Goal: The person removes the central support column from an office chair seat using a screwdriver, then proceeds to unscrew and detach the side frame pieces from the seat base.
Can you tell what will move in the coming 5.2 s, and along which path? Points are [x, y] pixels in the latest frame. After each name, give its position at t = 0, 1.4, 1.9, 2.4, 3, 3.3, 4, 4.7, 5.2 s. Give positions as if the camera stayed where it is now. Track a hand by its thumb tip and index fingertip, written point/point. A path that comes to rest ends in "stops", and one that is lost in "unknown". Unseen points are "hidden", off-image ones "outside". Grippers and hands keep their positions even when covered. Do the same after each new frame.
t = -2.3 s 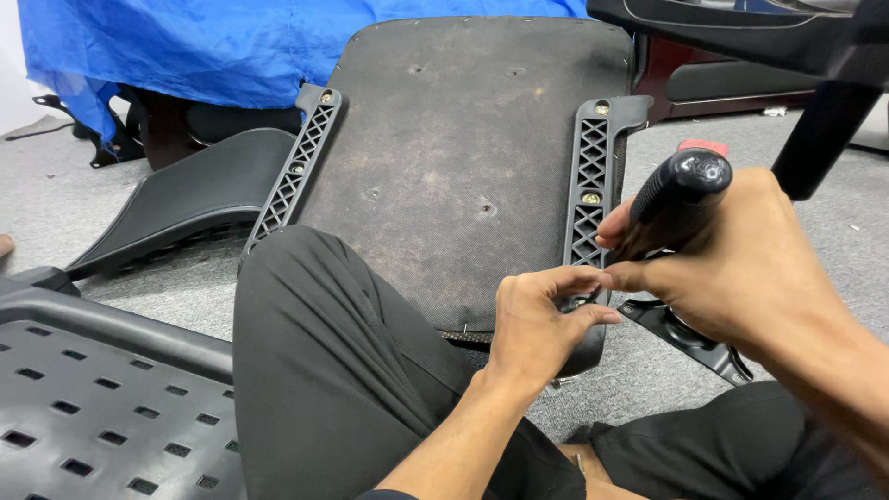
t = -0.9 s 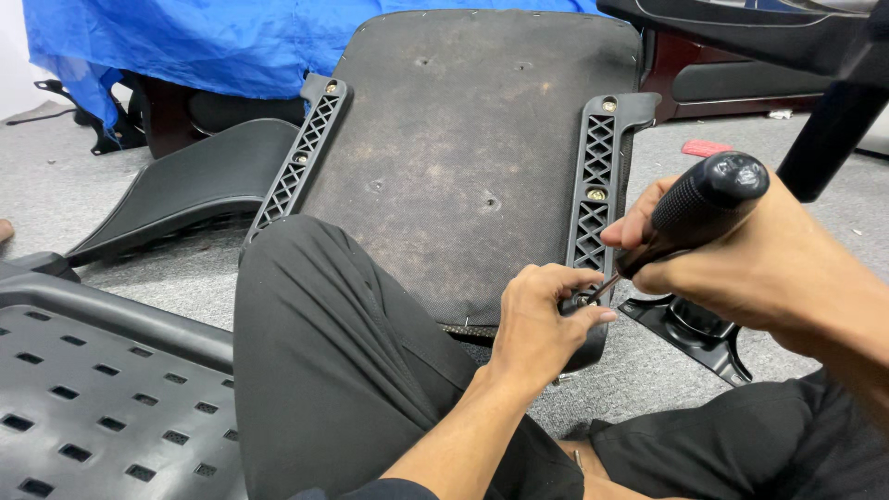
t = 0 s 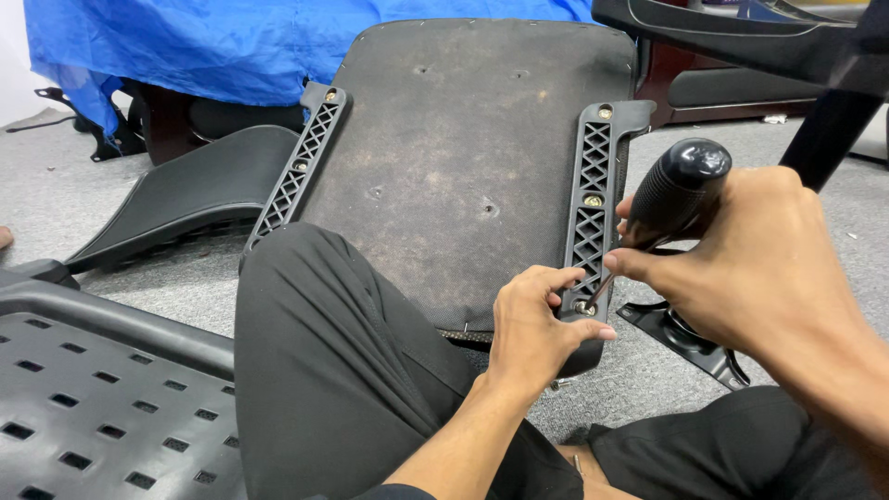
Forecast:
black-handled screwdriver: [658, 211] [681, 217] [684, 205] [675, 210] [677, 218] [666, 206] [675, 212] [685, 212] [671, 201]
right hand: [616, 256]/[633, 224] [618, 253]/[663, 232] [638, 245]/[640, 190] [614, 230]/[663, 188] [608, 249]/[642, 240] [621, 234]/[660, 171] [621, 233]/[659, 178] [620, 232]/[651, 218] [623, 229]/[667, 163]

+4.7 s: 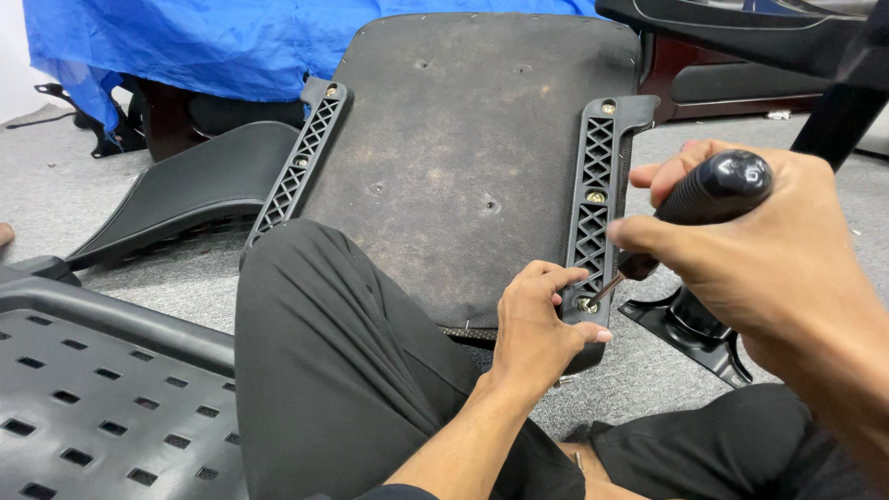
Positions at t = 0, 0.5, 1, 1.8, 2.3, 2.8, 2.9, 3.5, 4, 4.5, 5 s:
black-handled screwdriver: [686, 211] [673, 200] [691, 207] [699, 204] [669, 190] [697, 228] [697, 224] [652, 194] [664, 179] [695, 183] [688, 183]
left hand: [609, 337]/[586, 271] [609, 336]/[586, 271] [633, 292]/[620, 241] [614, 289]/[615, 272] [597, 297]/[612, 269] [615, 306]/[602, 288] [615, 306]/[602, 280] [622, 305]/[600, 280] [599, 286]/[616, 255] [618, 283]/[616, 264] [611, 287]/[618, 262]
right hand: [621, 231]/[652, 217] [624, 228]/[668, 161] [672, 252]/[656, 212] [627, 231]/[649, 186] [614, 254]/[637, 225] [606, 258]/[639, 250] [603, 257]/[634, 239] [604, 262]/[629, 244] [619, 245]/[628, 217] [617, 251]/[641, 227] [622, 254]/[619, 218]

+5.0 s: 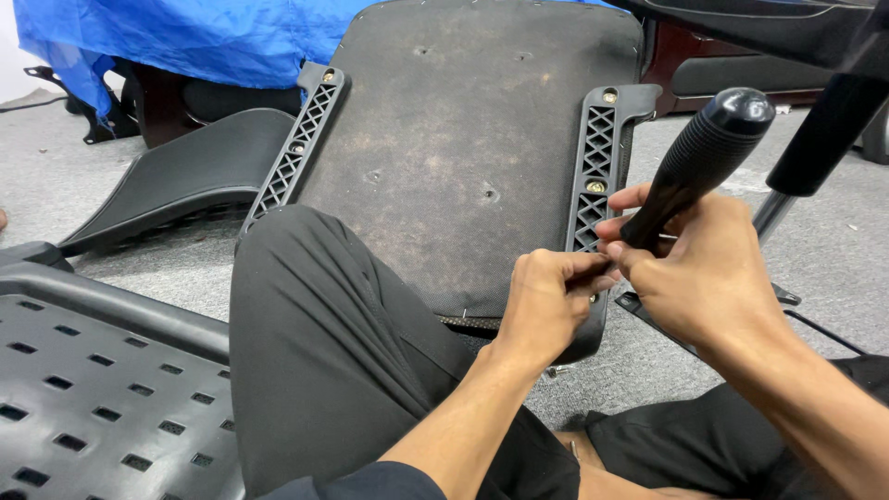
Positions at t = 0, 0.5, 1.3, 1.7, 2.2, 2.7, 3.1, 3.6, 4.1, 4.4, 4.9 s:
black-handled screwdriver: [683, 176] [699, 187] [677, 178] [671, 173] [668, 168] [670, 168] [658, 159] [662, 155] [663, 161] [678, 165] [669, 167]
left hand: [606, 280]/[613, 255] [609, 291]/[599, 268] [591, 281]/[607, 239] [597, 280]/[612, 257] [608, 289]/[609, 258] [600, 281]/[610, 257] [613, 285]/[599, 263] [603, 274]/[615, 252] [618, 284]/[604, 259] [592, 331]/[574, 252] [589, 364]/[575, 260]
right hand: [617, 247]/[615, 211] [606, 250]/[633, 229] [609, 257]/[612, 231] [593, 252]/[607, 223] [609, 216]/[628, 183] [605, 231]/[606, 178] [615, 210]/[628, 189] [625, 211]/[631, 153] [614, 209]/[633, 183] [635, 209]/[653, 155] [621, 206]/[661, 156]

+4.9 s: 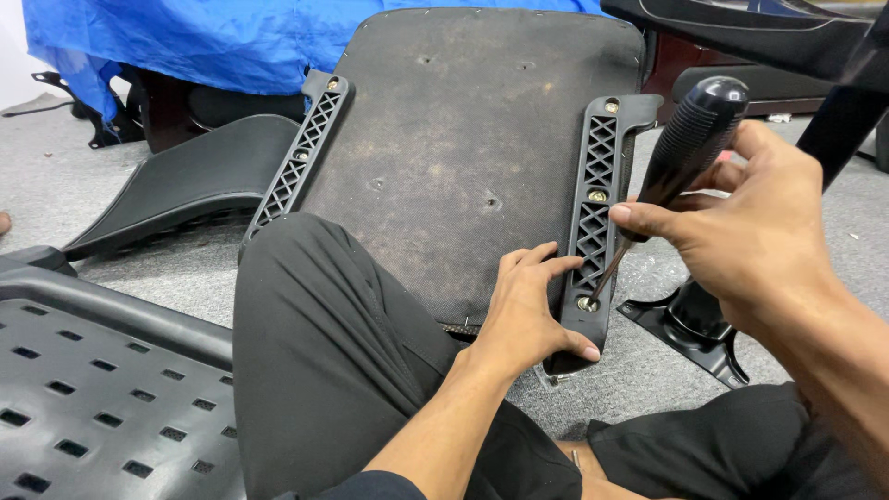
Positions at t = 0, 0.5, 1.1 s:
black-handled screwdriver: [674, 167] [691, 188] [660, 170]
left hand: [591, 364]/[578, 260] [592, 363]/[577, 259] [606, 327]/[595, 253]
right hand: [625, 205]/[665, 155] [614, 205]/[645, 192] [618, 215]/[628, 159]

